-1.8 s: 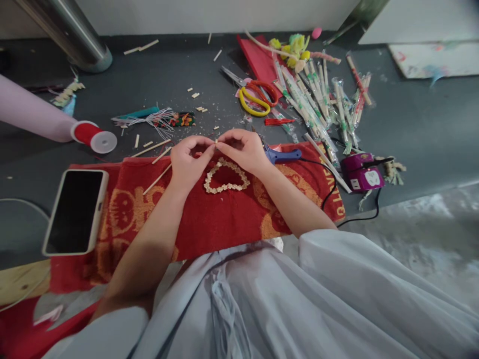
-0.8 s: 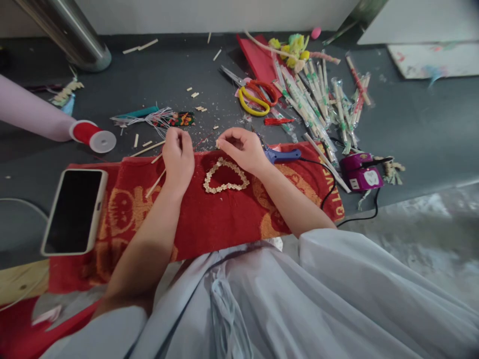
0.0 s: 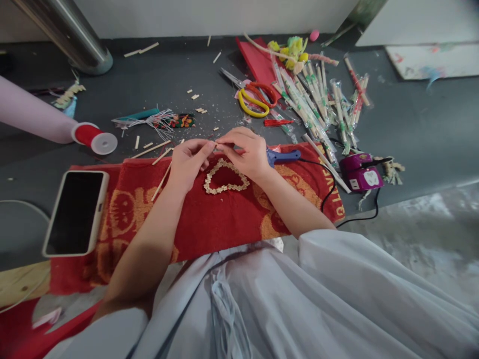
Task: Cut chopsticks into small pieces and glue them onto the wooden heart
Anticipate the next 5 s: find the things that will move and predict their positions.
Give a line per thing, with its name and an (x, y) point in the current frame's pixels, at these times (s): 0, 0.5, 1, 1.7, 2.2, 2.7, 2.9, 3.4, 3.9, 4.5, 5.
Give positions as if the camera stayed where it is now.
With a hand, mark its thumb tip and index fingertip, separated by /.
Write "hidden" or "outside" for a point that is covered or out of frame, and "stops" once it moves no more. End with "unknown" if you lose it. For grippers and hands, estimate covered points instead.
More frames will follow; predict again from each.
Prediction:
blue hot glue gun: (274, 156) (274, 156) (274, 156) (274, 156) (274, 156) (268, 157) (266, 157) (274, 136) (277, 108) (246, 120) (244, 126)
small cut chopstick piece: (216, 146) (216, 147) (216, 147) (213, 146) (209, 143) (207, 141) (207, 141) (207, 141) (206, 140) (202, 135) (203, 136)
left hand: (217, 141)/(214, 149) (219, 145)/(214, 153) (222, 148)/(216, 157) (213, 148)/(211, 152) (208, 143)/(212, 148) (205, 141)/(211, 147) (205, 141)/(211, 146) (204, 140)/(210, 146) (204, 137)/(209, 145) (199, 135)/(205, 141) (200, 133)/(206, 141)
right hand: (217, 145)/(215, 146) (214, 153)/(215, 149) (216, 150)/(216, 148) (213, 160)/(214, 146) (230, 145)/(236, 149) unknown

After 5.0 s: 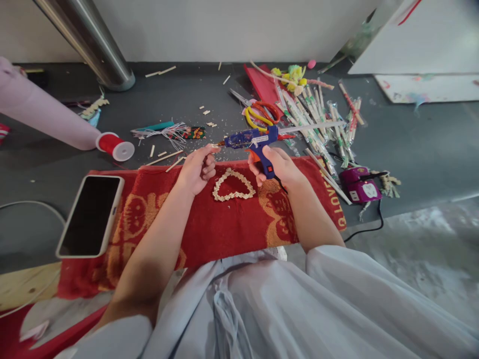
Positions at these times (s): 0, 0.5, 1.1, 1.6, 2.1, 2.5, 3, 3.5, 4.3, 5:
blue hot glue gun: (257, 140) (258, 139) (260, 140) (261, 140) (261, 140) (261, 140) (270, 138) (277, 150) (269, 161) (266, 164)
right hand: (264, 145)/(251, 164) (264, 146)/(255, 167) (265, 146)/(256, 166) (266, 145)/(255, 165) (266, 147)/(255, 165) (267, 145)/(255, 164) (279, 139)/(260, 161) (283, 160)/(284, 151) (279, 159)/(275, 149) (216, 124)/(216, 125)

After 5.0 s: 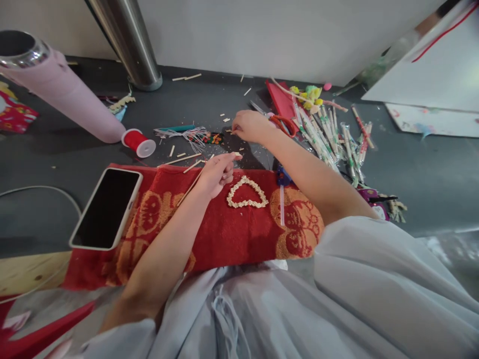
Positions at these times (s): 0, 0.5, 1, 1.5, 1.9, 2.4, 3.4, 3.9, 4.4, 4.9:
small cut chopstick piece: (237, 154) (237, 154) (238, 154) (239, 155) (242, 156) (245, 158) (247, 161) (247, 161) (247, 163) (250, 168)
small cut chopstick piece: (230, 130) (230, 132) (234, 131) (253, 148) (254, 161) (252, 161) (248, 162) (249, 162) (248, 164) (250, 169)
left hand: (235, 154)/(241, 159) (235, 155)/(242, 159) (236, 154)/(241, 160) (238, 154)/(241, 160) (243, 155)/(244, 162) (245, 158)/(245, 164) (251, 160)/(245, 169) (252, 162)/(245, 168) (256, 164)/(242, 168) (254, 172)/(244, 176)
right hand: (235, 131)/(234, 132) (233, 131)/(235, 133) (236, 134)/(235, 134) (253, 151)/(252, 149) (257, 163)/(252, 162) (256, 164)/(252, 166) (253, 162)/(248, 166) (254, 163)/(250, 167) (254, 163)/(249, 168) (254, 170)/(250, 167)

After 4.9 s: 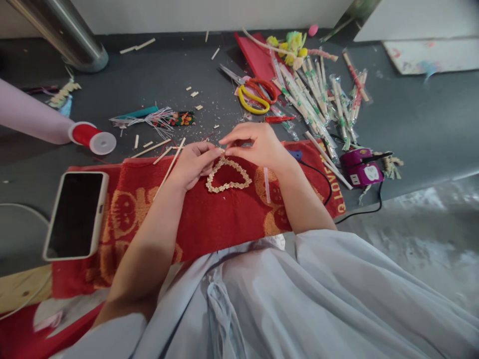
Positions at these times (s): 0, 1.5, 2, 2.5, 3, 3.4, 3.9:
blue hot glue gun: (292, 155) (292, 155) (292, 155) (292, 155) (266, 146) (267, 146) (291, 120)
left hand: (225, 152)/(216, 158) (228, 153)/(216, 159) (227, 152)/(215, 159) (227, 148)/(218, 157) (221, 144)/(218, 152) stops
right hand: (224, 150)/(220, 147) (219, 155)/(220, 156) (219, 154)/(220, 156) (221, 151)/(218, 151) (268, 149)/(272, 138) (273, 156)/(276, 148) (287, 132)/(277, 130)

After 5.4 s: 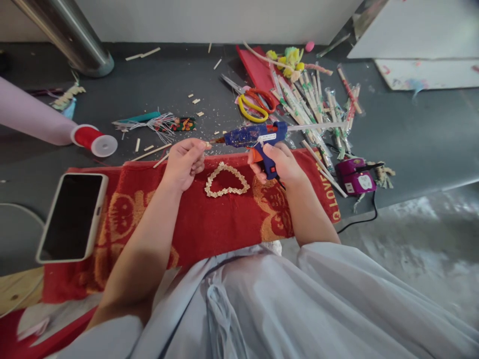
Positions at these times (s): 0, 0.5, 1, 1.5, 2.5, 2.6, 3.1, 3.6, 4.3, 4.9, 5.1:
blue hot glue gun: (260, 136) (257, 137) (257, 138) (257, 138) (259, 137) (259, 137) (261, 137) (269, 134) (281, 153) (286, 158) (286, 158)
right hand: (263, 144)/(252, 163) (260, 146)/(250, 165) (259, 146)/(249, 164) (259, 147)/(252, 167) (261, 147)/(254, 166) (261, 146)/(254, 166) (262, 146)/(256, 166) (271, 141)/(258, 158) (287, 163)/(291, 153) (237, 125)/(236, 127) (211, 113)/(209, 116)

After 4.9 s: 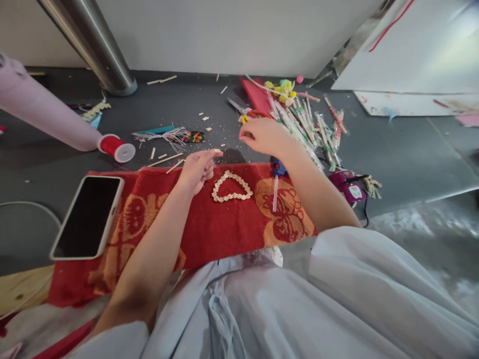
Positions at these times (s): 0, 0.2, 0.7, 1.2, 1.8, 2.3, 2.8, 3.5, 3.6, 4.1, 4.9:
small cut chopstick piece: (218, 151) (217, 151) (218, 152) (218, 152) (218, 151) (218, 152) (220, 151) (225, 155) (226, 156) (228, 160) (229, 162)
small cut chopstick piece: (219, 152) (219, 152) (219, 153) (220, 153) (220, 152) (220, 153) (221, 152) (226, 156) (227, 157) (229, 161) (230, 163)
small cut chopstick piece: (209, 129) (209, 129) (209, 129) (208, 129) (207, 129) (216, 125) (234, 152) (232, 159) stops
left hand: (217, 150)/(221, 155) (215, 151)/(221, 156) (215, 151)/(222, 156) (216, 151)/(222, 156) (217, 151)/(223, 157) (216, 150)/(223, 157) (220, 150)/(223, 157) (226, 154)/(225, 162) (228, 156)/(224, 164) (231, 159)/(226, 165) (233, 162)/(226, 166)
right hand: (242, 138)/(241, 140) (220, 128)/(218, 130) (211, 128)/(210, 129) (209, 128)/(210, 129) (209, 128)/(210, 127) (216, 126)/(215, 127) (236, 153)/(229, 147) (235, 158)/(231, 154) (236, 158)/(233, 154) (236, 160)/(237, 158) (235, 161)/(242, 162)

